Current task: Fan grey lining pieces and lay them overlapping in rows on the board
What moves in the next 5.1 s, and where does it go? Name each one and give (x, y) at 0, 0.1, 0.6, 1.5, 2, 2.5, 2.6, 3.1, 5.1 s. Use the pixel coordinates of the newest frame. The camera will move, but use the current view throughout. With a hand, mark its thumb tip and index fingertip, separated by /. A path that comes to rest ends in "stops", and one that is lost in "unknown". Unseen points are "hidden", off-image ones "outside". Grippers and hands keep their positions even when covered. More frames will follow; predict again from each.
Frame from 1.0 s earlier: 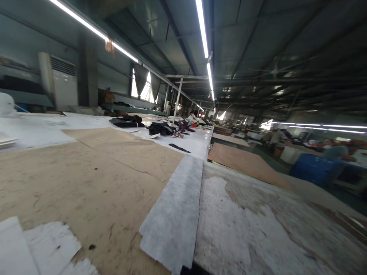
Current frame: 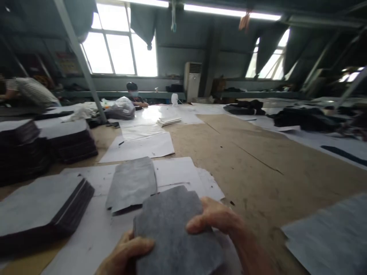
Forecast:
bundle of grey lining pieces: (175, 233) (175, 232) (178, 246) (159, 218) (160, 218) (159, 216) (159, 216) (161, 215) (231, 164)
left hand: (152, 241)/(157, 226) (152, 242)/(158, 229) (154, 245)/(157, 231) (133, 224)/(144, 213) (135, 221)/(146, 212) (137, 225)/(149, 212) (138, 227)/(149, 213) (134, 246)/(144, 224) unknown
right hand: (193, 230)/(189, 220) (193, 229)/(189, 222) (184, 207)/(188, 196) (167, 249)/(163, 209) (166, 246)/(162, 210) (167, 239)/(162, 211) (168, 239)/(161, 212) (174, 235)/(162, 225) (222, 185)/(223, 173)

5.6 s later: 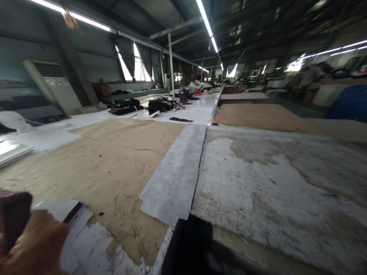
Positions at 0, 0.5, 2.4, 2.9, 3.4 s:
bundle of grey lining pieces: (7, 214) outside hidden hidden hidden

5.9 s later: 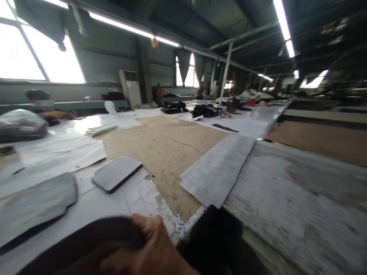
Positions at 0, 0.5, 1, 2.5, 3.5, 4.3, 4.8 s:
bundle of grey lining pieces: (86, 244) outside (68, 261) (72, 264) (74, 260) (75, 235) (68, 246)
right hand: (109, 253)/(104, 240) (105, 240)/(108, 234) (101, 227)/(107, 222) (103, 229)/(107, 220) (100, 236)/(104, 223) (100, 227)/(101, 224) unknown

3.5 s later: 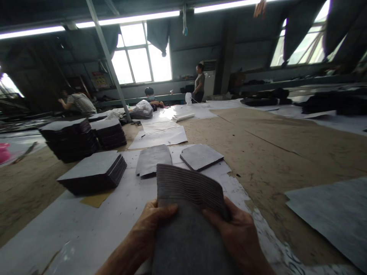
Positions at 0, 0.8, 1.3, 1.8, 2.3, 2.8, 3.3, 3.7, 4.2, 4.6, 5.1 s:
bundle of grey lining pieces: (189, 216) (194, 199) (191, 204) (188, 210) (187, 219) (191, 220) (182, 234) (186, 228) (187, 223) (187, 214) (188, 210)
left hand: (177, 205)/(179, 202) (180, 213)/(181, 206) unknown
right hand: (204, 210)/(203, 200) (212, 205)/(203, 200) unknown

